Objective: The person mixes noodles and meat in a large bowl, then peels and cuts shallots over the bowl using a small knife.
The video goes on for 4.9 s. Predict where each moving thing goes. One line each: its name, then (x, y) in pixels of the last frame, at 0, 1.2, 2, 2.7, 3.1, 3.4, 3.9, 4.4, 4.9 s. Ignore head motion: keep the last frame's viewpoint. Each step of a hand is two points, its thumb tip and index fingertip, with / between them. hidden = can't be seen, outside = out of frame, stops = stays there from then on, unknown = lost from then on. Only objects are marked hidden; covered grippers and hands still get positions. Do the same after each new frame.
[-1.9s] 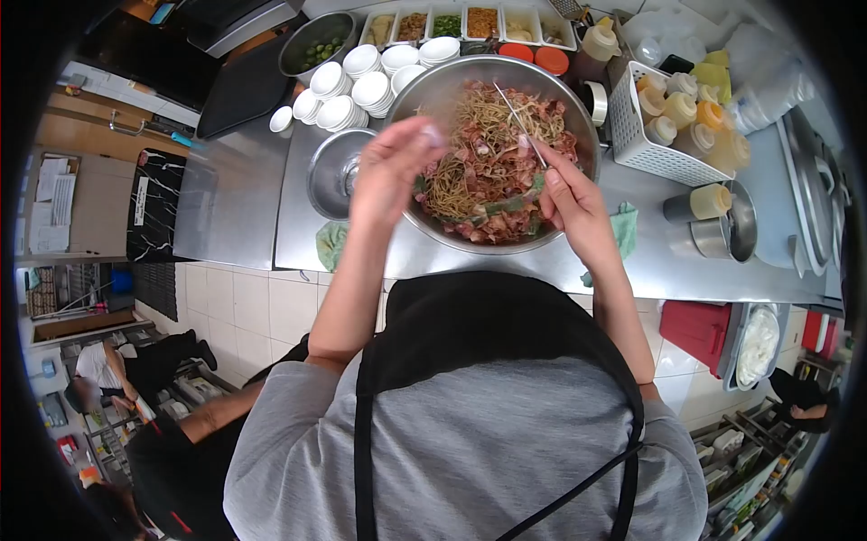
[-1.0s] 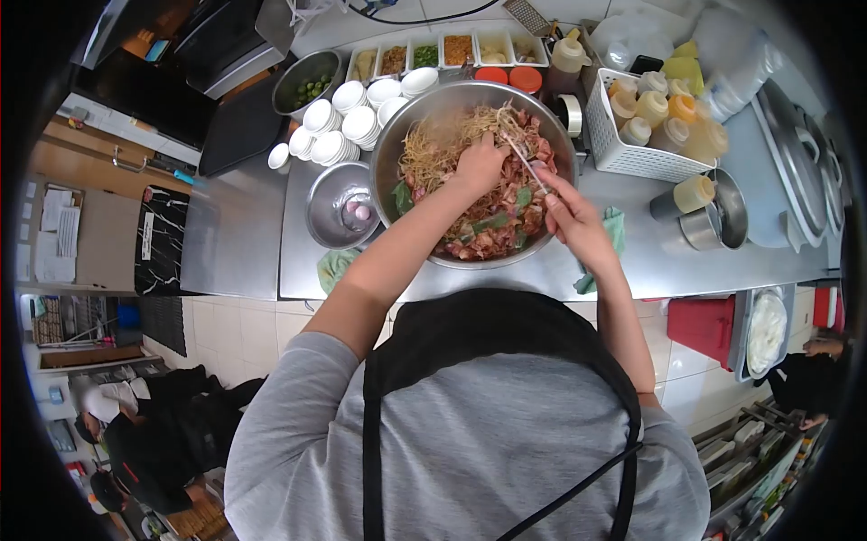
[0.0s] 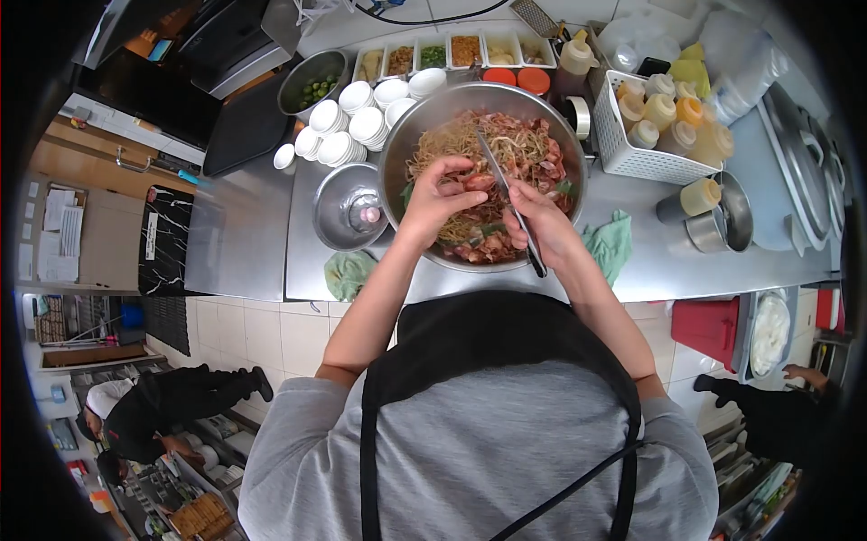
small knife with black handle: (509, 197) (519, 172) (493, 191) (487, 193) (490, 184) (489, 184) (519, 163) (498, 187) (497, 188)
left hand: (479, 197)/(473, 168) (459, 177)/(468, 162) (464, 186)/(469, 162) (471, 195)/(464, 169) (482, 204)/(475, 176) (482, 194)/(468, 163) (460, 183)/(465, 159) (472, 185)/(474, 160) (466, 178)/(470, 160)
right hand: (514, 191)/(496, 185) (526, 179)/(521, 156) (506, 203)/(493, 171) (501, 213)/(490, 174) (503, 206)/(494, 183) (500, 203)/(495, 180) (531, 181)/(521, 164) (513, 207)/(495, 174) (513, 206)/(496, 173)

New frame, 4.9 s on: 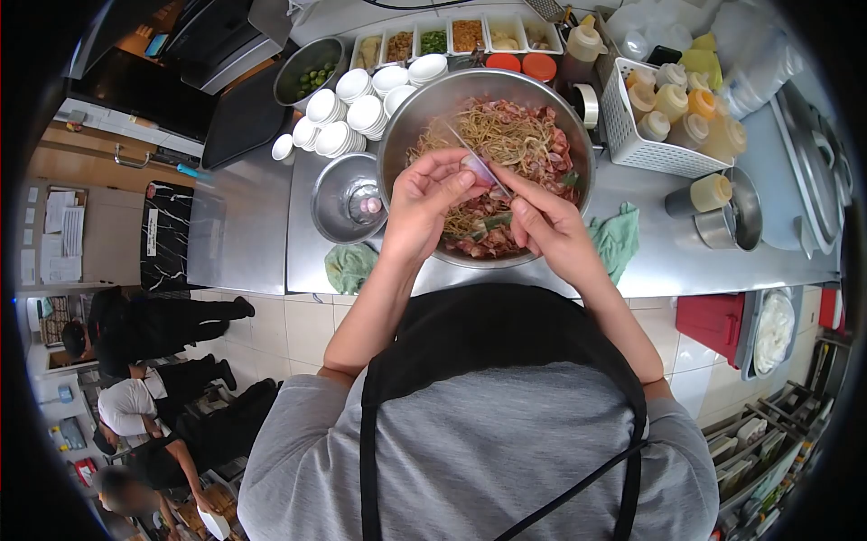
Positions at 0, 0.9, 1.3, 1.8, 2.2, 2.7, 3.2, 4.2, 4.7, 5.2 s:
small knife with black handle: (500, 185) (515, 173) (508, 187) (508, 179) (555, 159) (501, 194) (500, 191) (497, 187) (507, 185) (511, 181)
left hand: (466, 175)/(471, 155) (474, 180)/(480, 156) (479, 176)/(480, 149) (477, 175)/(474, 143) (461, 167)/(472, 146) (480, 188)/(481, 157) (483, 191)/(482, 159) (472, 172)/(482, 152) stops
right hand: (517, 205)/(499, 168) (526, 195)/(509, 166) (519, 202)/(502, 170) (522, 197)/(505, 168) (564, 174)/(553, 146) (515, 210)/(504, 168) (516, 206)/(500, 171) (512, 207)/(502, 166) (521, 204)/(505, 169) (525, 198)/(511, 160)

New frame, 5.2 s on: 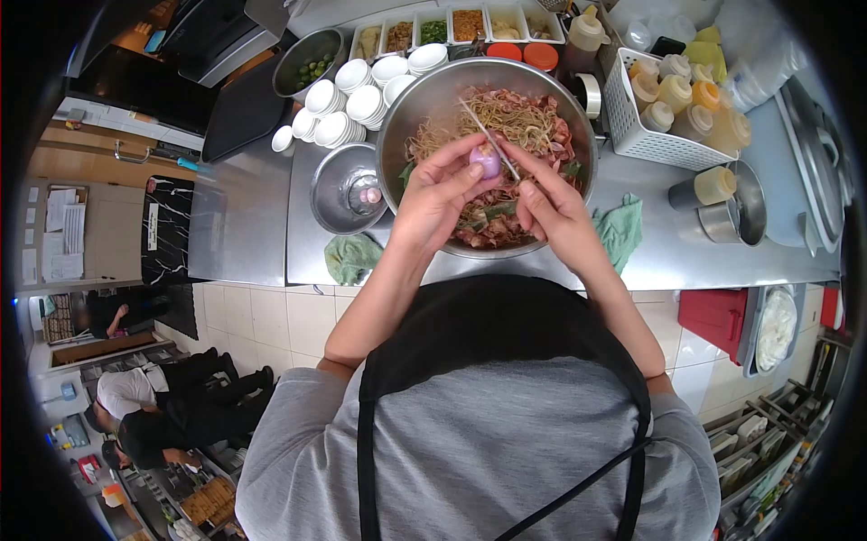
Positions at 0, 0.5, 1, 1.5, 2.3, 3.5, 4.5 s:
small knife with black handle: (511, 169) (523, 166) (510, 178) (504, 182) (509, 182) (504, 187) (536, 157)
purple shallot: (485, 161) (478, 161) (480, 163) (480, 160) (483, 165) (479, 163) (464, 189)
left hand: (475, 162)/(481, 132) (468, 161)/(477, 139) (470, 163)/(479, 142) (467, 163)/(474, 145) (470, 165)/(478, 148) (466, 164)/(472, 152) (456, 192)/(475, 168)
right hand: (525, 186)/(511, 147) (536, 189)/(527, 149) (524, 194)/(505, 162) (519, 200)/(503, 165) (521, 203)/(506, 172) (518, 206)/(503, 168) (527, 188)/(521, 171)

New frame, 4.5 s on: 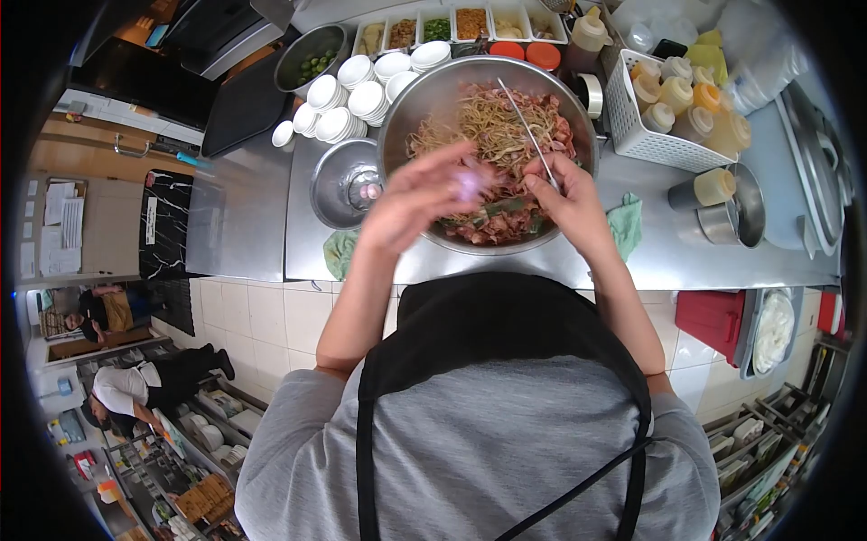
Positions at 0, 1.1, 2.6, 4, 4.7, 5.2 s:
small knife with black handle: (539, 154) (556, 165) (471, 167) (488, 186) (501, 183) (530, 177)
purple shallot: (467, 184) (351, 198) stops
purple shallot: hidden hidden (453, 167) (467, 181) (480, 174) (482, 174)
left hand: (460, 187)/(479, 163) (418, 155)/(416, 155) (457, 165)/(457, 153) (477, 190)/(469, 166) (492, 189)/(480, 152) (472, 177)/(478, 146)
right hand: (530, 185)/(524, 168) (551, 188)/(551, 163) (481, 181)/(478, 161) (503, 211)/(497, 166) (512, 198)/(498, 176) (539, 184)/(524, 172)

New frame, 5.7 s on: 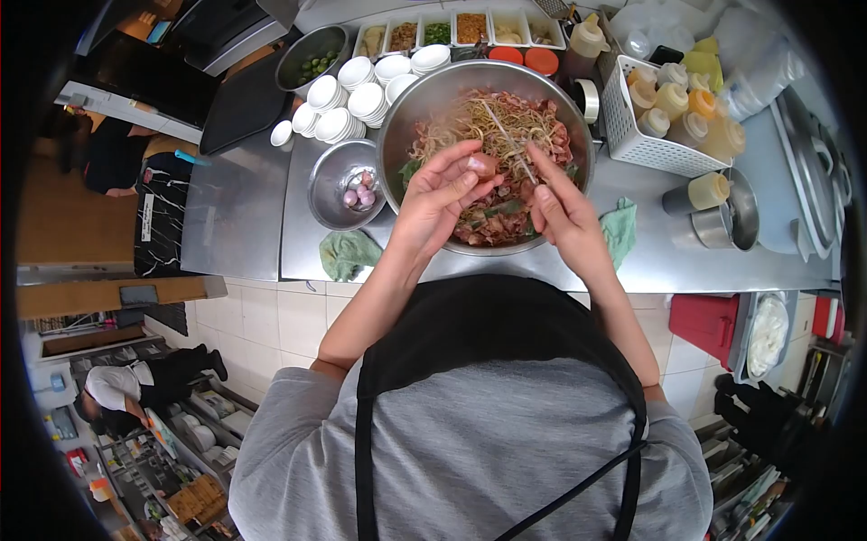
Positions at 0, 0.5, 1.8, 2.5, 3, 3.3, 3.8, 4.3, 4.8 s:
small knife with black handle: (528, 172) (494, 186) (510, 183) (509, 176) (514, 170) (507, 183) (512, 170) (509, 167) (510, 175)
right hand: (544, 186)/(540, 146) (512, 204)/(500, 163) (525, 192)/(502, 172) (521, 198)/(506, 167) (524, 192)/(508, 163) (520, 194)/(507, 162) (523, 187)/(506, 161) (519, 189)/(505, 161) (527, 189)/(516, 152)

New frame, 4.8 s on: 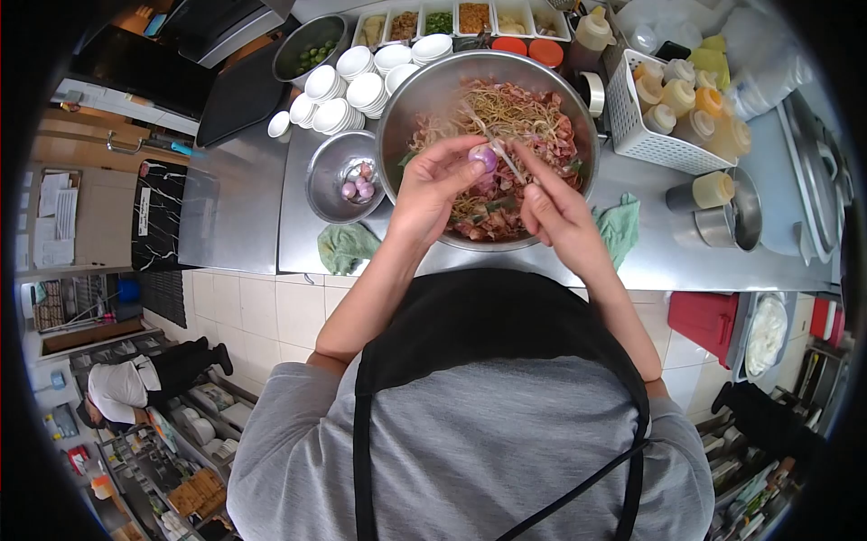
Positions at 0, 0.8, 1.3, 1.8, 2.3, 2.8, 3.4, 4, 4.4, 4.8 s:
small knife with black handle: (515, 170) (513, 166) (518, 163) (513, 165) (511, 163) (548, 142) (550, 161) (601, 150) (609, 157) (607, 156)
purple shallot: (484, 160) (490, 160) (491, 156) (490, 156) (489, 155) (456, 142) (362, 189) hidden hidden hidden
bunch of noodle-like strands: (503, 114) (503, 114) (503, 114) (503, 114) (503, 114) (503, 114) (503, 114) (491, 121) (492, 80) (526, 109)
left hand: (479, 166)/(483, 142) (480, 166)/(488, 143) (480, 161)/(490, 139) (490, 167)/(489, 135) (485, 161)/(485, 138) (444, 148)/(455, 127) (465, 127)/(453, 93) (448, 117)/(473, 104) (452, 56)/(475, 40) (532, 89)/(539, 66)
right hand: (532, 186)/(522, 147) (525, 189)/(510, 157) (528, 185)/(514, 154) (526, 186)/(514, 154) (524, 188)/(510, 154) (559, 162)/(547, 135) (565, 182)/(552, 151) (607, 176)/(600, 147) (616, 180)/(608, 151) (614, 178)/(607, 150)

